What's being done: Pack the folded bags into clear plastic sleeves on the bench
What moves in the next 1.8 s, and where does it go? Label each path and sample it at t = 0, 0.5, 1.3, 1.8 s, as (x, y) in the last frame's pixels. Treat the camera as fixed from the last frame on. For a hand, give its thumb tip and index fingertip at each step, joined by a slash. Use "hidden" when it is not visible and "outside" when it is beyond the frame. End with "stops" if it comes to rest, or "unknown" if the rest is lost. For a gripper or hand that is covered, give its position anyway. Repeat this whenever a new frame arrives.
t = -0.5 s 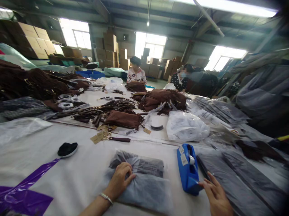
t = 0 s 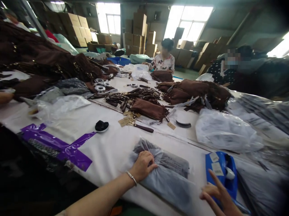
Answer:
dark bag packed in a translucent sleeve: (163, 175) (159, 165) (155, 173) (156, 167)
left hand: (157, 168)/(153, 166) (156, 165)/(153, 164) (138, 157)/(134, 157) (136, 157)/(135, 155)
right hand: (198, 191)/(200, 168) (179, 161)/(177, 144) (139, 154)/(144, 160) (143, 151)/(146, 140)

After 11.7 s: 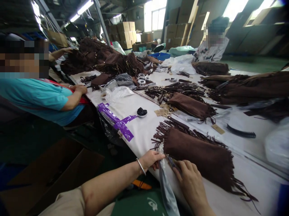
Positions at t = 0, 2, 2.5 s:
left hand: (166, 155)/(163, 159) (160, 146)/(158, 147) (177, 143)/(181, 142)

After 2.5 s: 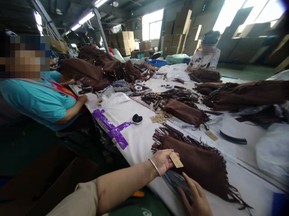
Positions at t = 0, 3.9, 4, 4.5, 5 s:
brown fringed bag with wrapped strap and tag: (192, 162) (197, 180) (197, 183) (189, 180) (190, 174)
left hand: (170, 152)/(174, 151) (206, 214)/(217, 208) (205, 214)/(212, 213) (163, 143)/(163, 144) (177, 140)/(176, 148)
right hand: (182, 190)/(185, 175) (253, 213)/(227, 192) outside/(246, 198) outside/(210, 196) (227, 172)/(215, 173)

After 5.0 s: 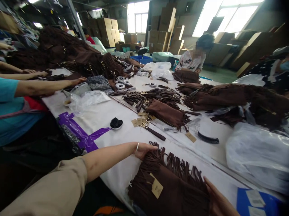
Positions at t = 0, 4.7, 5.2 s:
brown fringed bag with wrapped strap and tag: (171, 187) (156, 167) (156, 167)
empty clear plastic sleeve: (201, 138) (194, 130) (197, 130)
left hand: (158, 148)/(157, 158) (176, 136)/(171, 135) (179, 131)/(178, 131)

